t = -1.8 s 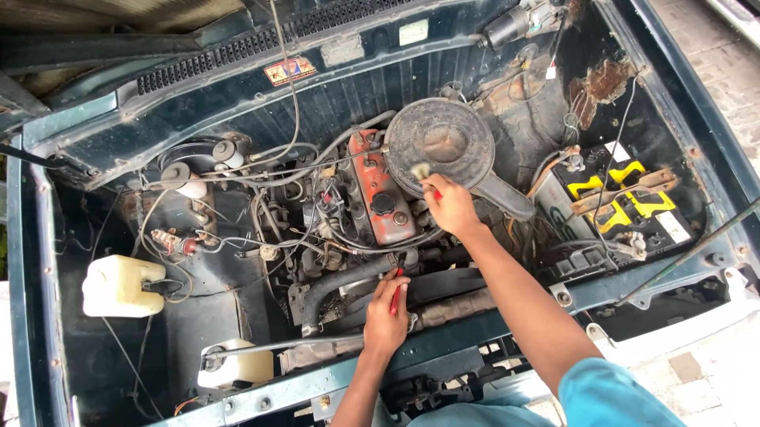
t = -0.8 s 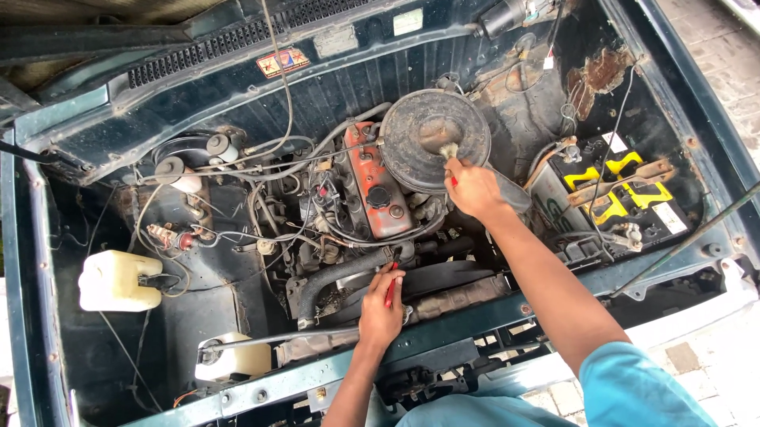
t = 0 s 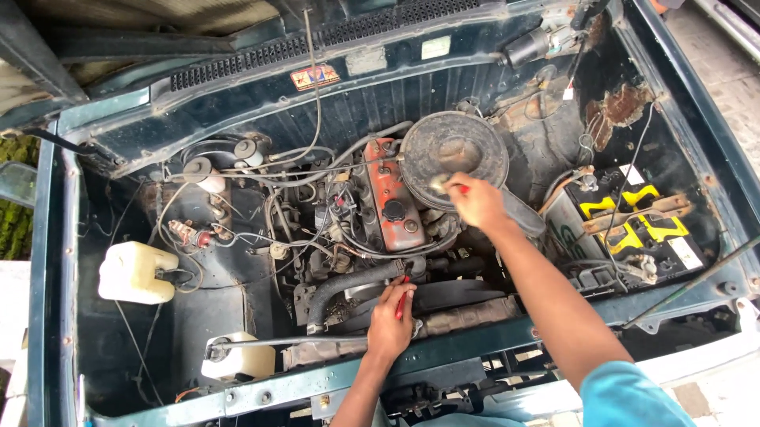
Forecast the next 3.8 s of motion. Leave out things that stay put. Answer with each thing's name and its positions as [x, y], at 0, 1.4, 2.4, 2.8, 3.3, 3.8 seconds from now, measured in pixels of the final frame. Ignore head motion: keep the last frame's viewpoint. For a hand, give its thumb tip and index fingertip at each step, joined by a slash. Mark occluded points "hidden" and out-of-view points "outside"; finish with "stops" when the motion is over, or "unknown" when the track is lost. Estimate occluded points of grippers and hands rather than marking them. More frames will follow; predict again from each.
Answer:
wooden brush with red tip and pale bristles: [450, 186] [480, 167] [449, 147] [453, 144] [464, 142] [468, 141]
right hand: [451, 185]/[443, 190] [475, 175]/[480, 167] [448, 145]/[438, 153] [454, 142]/[445, 144] [466, 138]/[476, 146] [472, 136]/[471, 149]

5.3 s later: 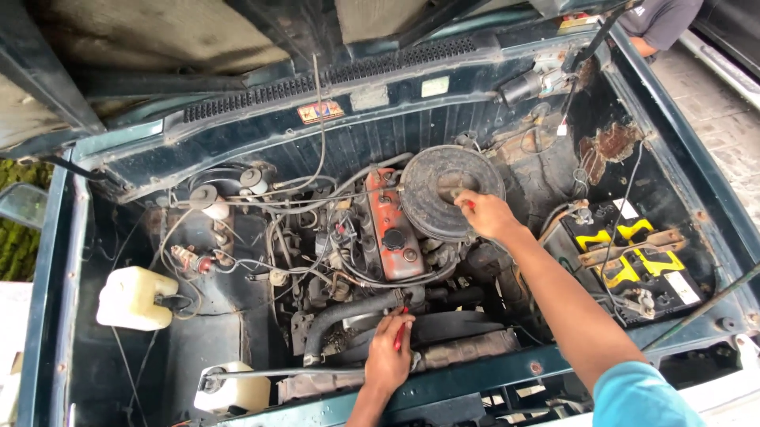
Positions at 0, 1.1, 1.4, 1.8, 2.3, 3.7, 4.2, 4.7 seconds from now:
wooden brush with red tip and pale bristles: [462, 199] [442, 198] [450, 180] [444, 177] [453, 207] [442, 244] [469, 235] [489, 229]
red-handled brush with black bristles: [401, 326] [401, 327] [401, 328] [400, 327] [400, 326] [383, 287] [386, 289] [431, 243]
left hand: [407, 324]/[414, 320] [407, 325]/[414, 321] [405, 326]/[413, 321] [405, 325]/[412, 321] [406, 325]/[413, 321] [392, 289]/[397, 283] [398, 286]/[405, 280] [437, 241]/[440, 238]
right hand: [465, 205]/[457, 204] [435, 202]/[429, 198] [449, 178]/[438, 172] [441, 183]/[434, 179] [452, 219]/[443, 208] [441, 246]/[432, 244] [462, 239]/[458, 231] [481, 233]/[479, 223]

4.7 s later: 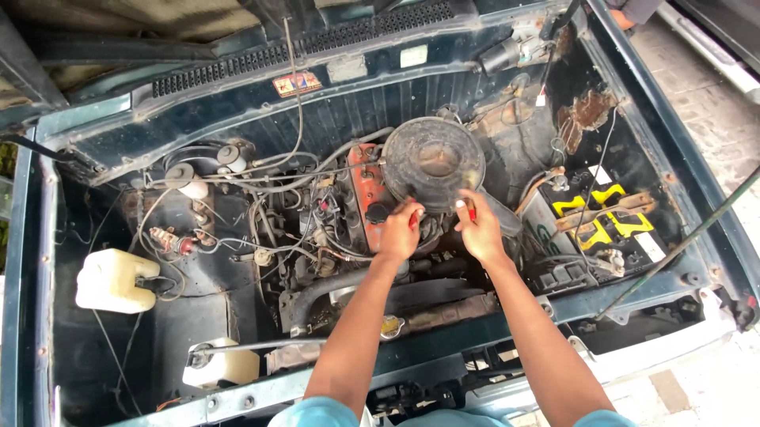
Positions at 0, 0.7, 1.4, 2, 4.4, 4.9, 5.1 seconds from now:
wooden brush with red tip and pale bristles: [470, 199] [454, 206] [460, 195] [460, 204] [379, 258] stops
red-handled brush with black bristles: [414, 216] [408, 210] [420, 212] [425, 226] [369, 252] stops
left hand: [420, 214]/[423, 211] [413, 207]/[418, 200] [423, 220]/[429, 212] [431, 223]/[436, 220] [372, 232]/[384, 250] stops
right hand: [462, 204]/[460, 194] [439, 206]/[448, 200] [454, 199]/[452, 187] [450, 205]/[448, 197] unknown

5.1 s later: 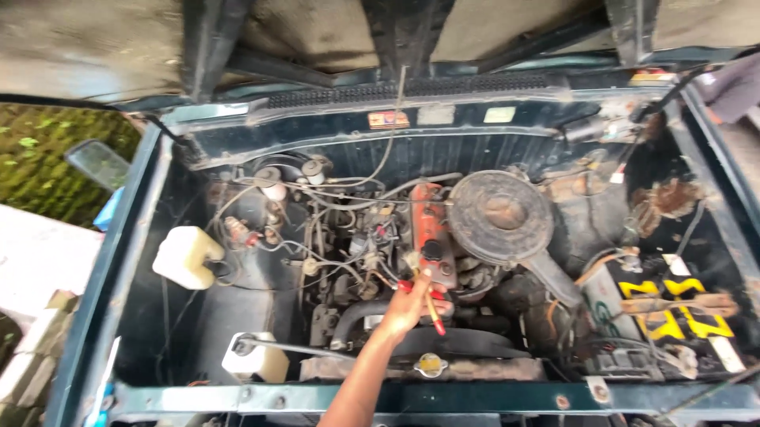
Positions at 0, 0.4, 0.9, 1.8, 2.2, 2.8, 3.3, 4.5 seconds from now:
wooden brush with red tip and pale bristles: [426, 295] [440, 285] [440, 269] [509, 236] [502, 220] [520, 225] [501, 260] [444, 309]
red-handled brush with black bristles: [418, 289] [428, 280] [430, 273] [466, 239] [471, 258] [460, 260] [425, 269] [406, 307]
left hand: [428, 271]/[436, 290] [436, 259]/[457, 277] [444, 255]/[459, 266] [474, 236]/[479, 230] [479, 259]/[484, 256] [471, 257]/[475, 253] [434, 269]/[441, 263] [412, 302]/[416, 291]

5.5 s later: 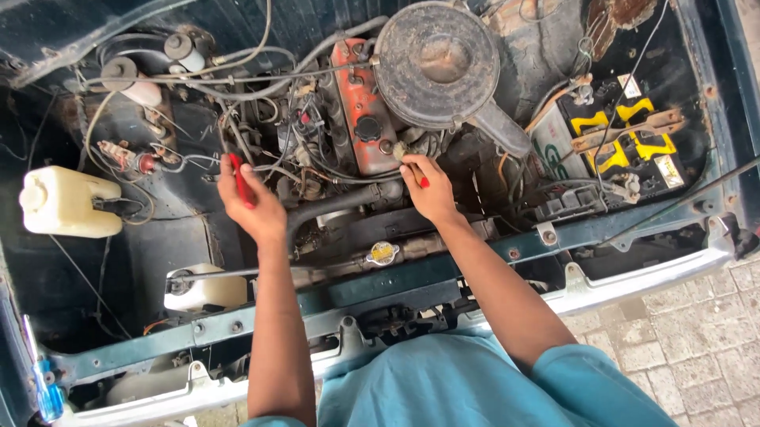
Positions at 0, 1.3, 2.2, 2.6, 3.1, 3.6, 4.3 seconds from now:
wooden brush with red tip and pale bristles: [412, 166] [422, 144] [390, 183] [398, 174] [402, 155] [396, 163] [397, 166]
red-handled brush with black bristles: [240, 177] [286, 194] [338, 192] [350, 205] stops
left hand: [248, 169]/[230, 158] [292, 186]/[283, 173] [348, 190]/[345, 178] [359, 201]/[356, 184] stops
right hand: [403, 168]/[403, 160] [412, 152]/[409, 136] [382, 189]/[379, 181] [387, 175]/[387, 167] [398, 163]/[393, 154] [390, 169]/[385, 159] [387, 174]/[383, 164]

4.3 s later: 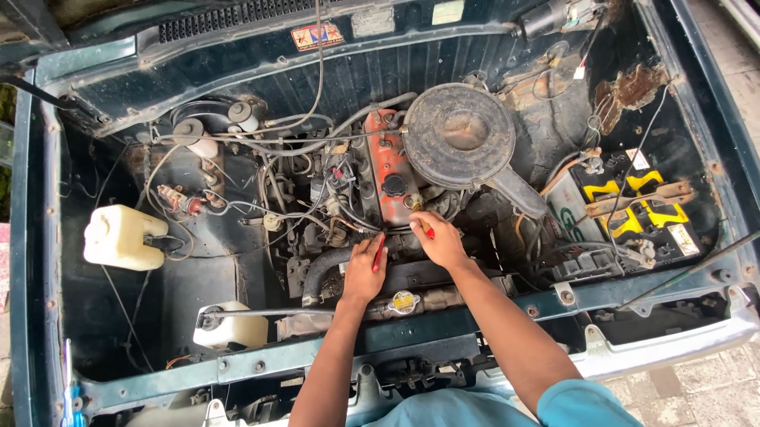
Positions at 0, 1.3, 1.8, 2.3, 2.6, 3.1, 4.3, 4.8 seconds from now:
wooden brush with red tip and pale bristles: [422, 219] [418, 202] [421, 201] [416, 209] [414, 202] [445, 229] [438, 262] [435, 261]
red-handled brush with black bristles: [379, 253] [381, 256] [380, 256] [380, 256] [380, 258] [368, 220] [374, 208] [372, 208]
left hand: [385, 251]/[383, 234] [386, 253]/[385, 236] [385, 252]/[384, 236] [387, 252]/[385, 235] [386, 252]/[385, 236] [374, 220]/[366, 210] [373, 205]/[375, 202] [378, 203]/[384, 198]
right hand: [411, 226]/[409, 217] [411, 209]/[404, 208] [414, 209]/[405, 207] [407, 215]/[397, 216] [416, 203]/[407, 200] [438, 235]/[428, 231] [430, 268]/[422, 266] [429, 268]/[421, 265]

